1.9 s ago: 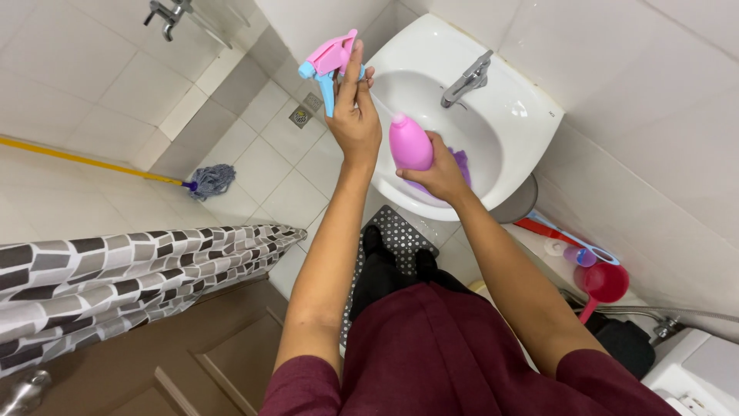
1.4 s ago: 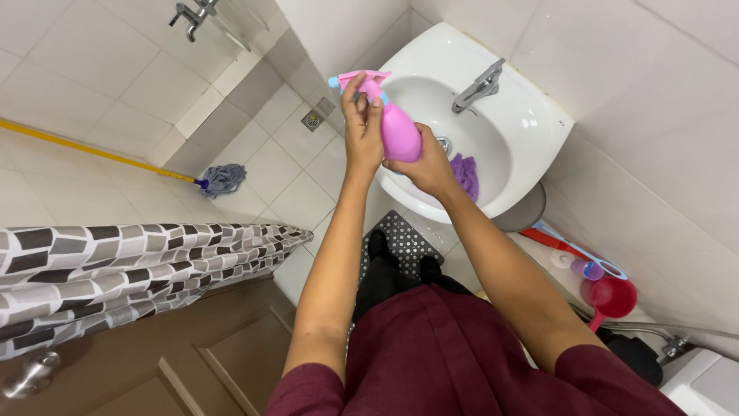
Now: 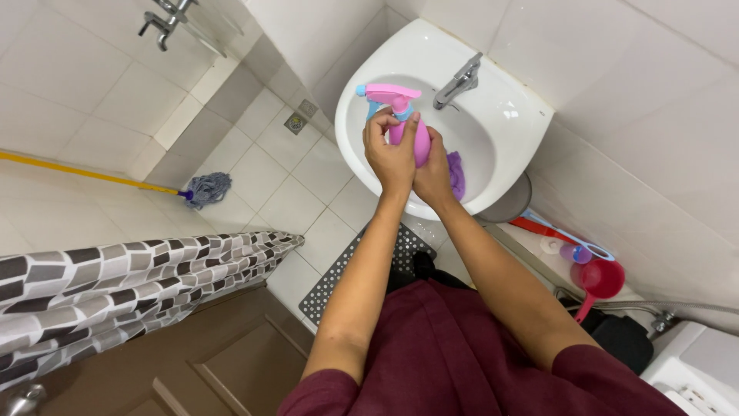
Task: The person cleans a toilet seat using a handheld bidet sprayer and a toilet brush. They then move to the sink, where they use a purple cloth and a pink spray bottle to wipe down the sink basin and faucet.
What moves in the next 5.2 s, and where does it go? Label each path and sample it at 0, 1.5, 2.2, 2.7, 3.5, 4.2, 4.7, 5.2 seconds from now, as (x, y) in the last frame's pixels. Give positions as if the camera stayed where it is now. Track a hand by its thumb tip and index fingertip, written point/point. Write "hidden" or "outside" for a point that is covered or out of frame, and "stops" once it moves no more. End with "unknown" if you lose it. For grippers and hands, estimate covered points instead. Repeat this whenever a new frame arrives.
pink spray bottle: (416, 139) (454, 158) (450, 168) (440, 190) (427, 210) (432, 213) (427, 215) (425, 222)
pink and blue trigger spray head: (389, 97) (449, 113) (447, 116) (435, 142) (431, 153) (431, 154) (426, 156) (422, 161)
left hand: (417, 119)/(397, 121) (449, 139)/(432, 121) (465, 140)/(442, 127) (453, 180)/(440, 152) (441, 189)/(418, 173) (447, 190)/(413, 170) (441, 192)/(409, 175) (438, 195)/(405, 178)
right hand: (397, 157)/(423, 128) (434, 175)/(462, 144) (422, 176)/(451, 143) (439, 218)/(435, 165) (411, 156)/(418, 161) (409, 154)/(424, 165) (406, 156)/(415, 165) (404, 161)/(415, 168)

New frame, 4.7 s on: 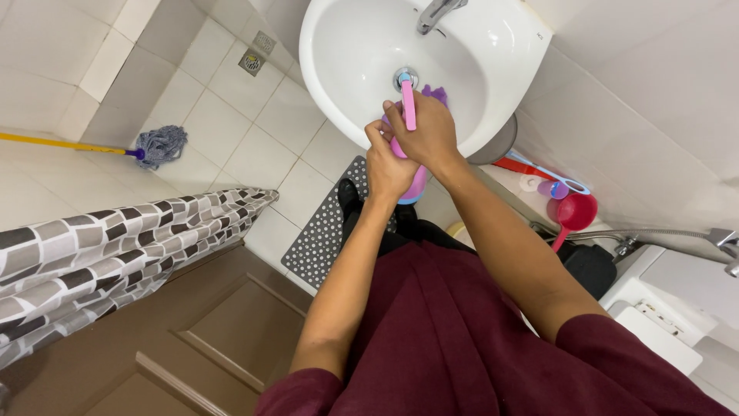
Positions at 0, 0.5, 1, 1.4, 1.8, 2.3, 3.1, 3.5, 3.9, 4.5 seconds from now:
pink spray bottle: (411, 172) (409, 179) (400, 184) (396, 188) (394, 193) (396, 194) (366, 197) (366, 193) (369, 194) (373, 198)
pink and blue trigger spray head: (408, 104) (404, 110) (396, 117) (392, 124) (386, 130) (393, 132) (360, 135) (348, 136) (367, 150) (364, 149)
purple cloth: (433, 97) (433, 97) (433, 97) (433, 97) (433, 97) (433, 97) (413, 118) (396, 108) (350, 50) (377, 121)
left hand: (425, 145)/(389, 127) (421, 149)/(385, 130) (415, 152)/(385, 126) (412, 157)/(402, 143) (406, 165)/(400, 154) (412, 167)/(388, 133) (375, 164)/(365, 133) (371, 162)/(354, 128) (380, 173)/(357, 134) (379, 172)/(354, 139)
right hand: (386, 105)/(396, 115) (384, 112)/(397, 119) (376, 143)/(392, 92) (406, 92)/(389, 95) (397, 94)/(384, 101) (396, 94)/(391, 107) (414, 147)/(418, 111) (392, 138)/(384, 117) (356, 79)/(343, 52) (385, 142)/(376, 127)

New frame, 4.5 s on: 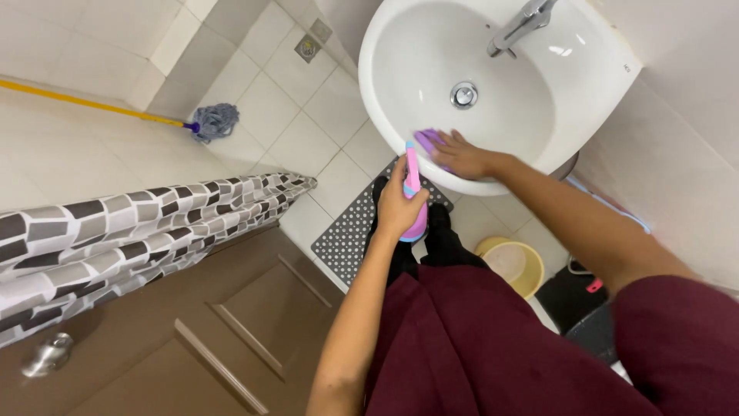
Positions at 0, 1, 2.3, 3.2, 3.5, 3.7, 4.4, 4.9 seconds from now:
pink spray bottle: (413, 220) (401, 215) (316, 142) (328, 94) (329, 95) (332, 98) (320, 112) (323, 103)
pink and blue trigger spray head: (412, 169) (406, 174) (334, 98) (375, 46) (381, 54) (377, 52) (350, 73) (345, 65)
purple cloth: (430, 142) (398, 4) outside (359, 72) (342, 47) (357, 26) outside outside
left hand: (424, 194)/(404, 157) (415, 196)/(397, 153) (341, 122)/(354, 92) (370, 71)/(385, 55) (378, 73)/(383, 66) (377, 73)/(378, 65) (353, 93)/(370, 66) (352, 81)/(369, 51)
right hand: (433, 161)/(425, 144) (383, 32)/(401, 2) (374, 46)/(411, 11) (379, 123)/(398, 133) (377, 108)/(388, 113) (367, 95)/(388, 84) outside (412, 27)/(444, 6)

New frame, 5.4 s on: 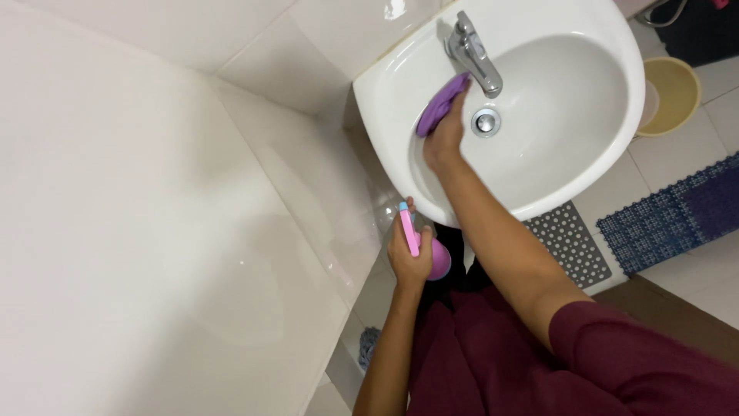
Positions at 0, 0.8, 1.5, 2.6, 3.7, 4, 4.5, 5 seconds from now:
pink spray bottle: (435, 259) (426, 254) (426, 251) (426, 255) (464, 259) (448, 155) (424, 115) (431, 38)
pink and blue trigger spray head: (409, 230) (399, 234) (400, 233) (403, 234) (434, 236) (409, 150) (398, 76) (406, 54)
purple cloth: (441, 104) (479, 135) (487, 135) (497, 151) (469, 128) (464, 186) (503, 194) (488, 186)
left hand: (425, 227)/(408, 199) (413, 231)/(398, 207) (414, 228)/(398, 205) (416, 230)/(399, 206) (450, 224)/(435, 194) (422, 126)/(395, 103) (435, 79)/(377, 55) (488, 185)/(479, 180)
right hand: (465, 86)/(451, 76) (470, 142)/(488, 108) (480, 148)/(503, 118) (486, 119)/(505, 96) (463, 157)/(464, 129) (486, 218)/(475, 189) (515, 177)/(496, 166) (500, 197)/(502, 169)

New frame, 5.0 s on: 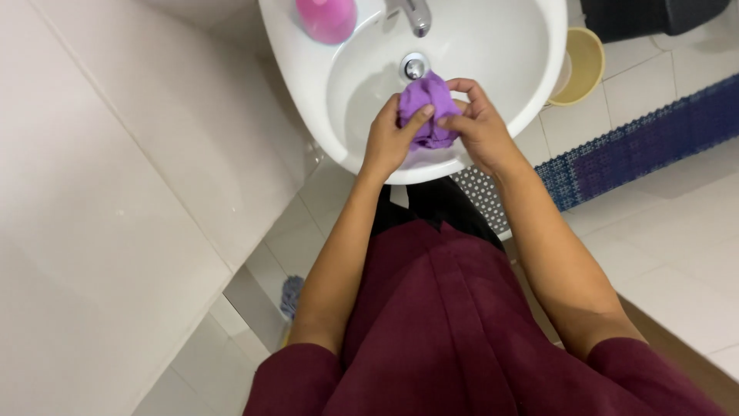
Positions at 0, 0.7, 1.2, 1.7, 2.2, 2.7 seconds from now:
purple cloth: (428, 111) (459, 43) (469, 16) outside outside outside
left hand: (429, 109)/(420, 106) (436, 43)/(420, 53) (411, 9)/(404, 13) outside outside outside
right hand: (440, 121)/(443, 90) (499, 24)/(504, 23) outside outside outside outside

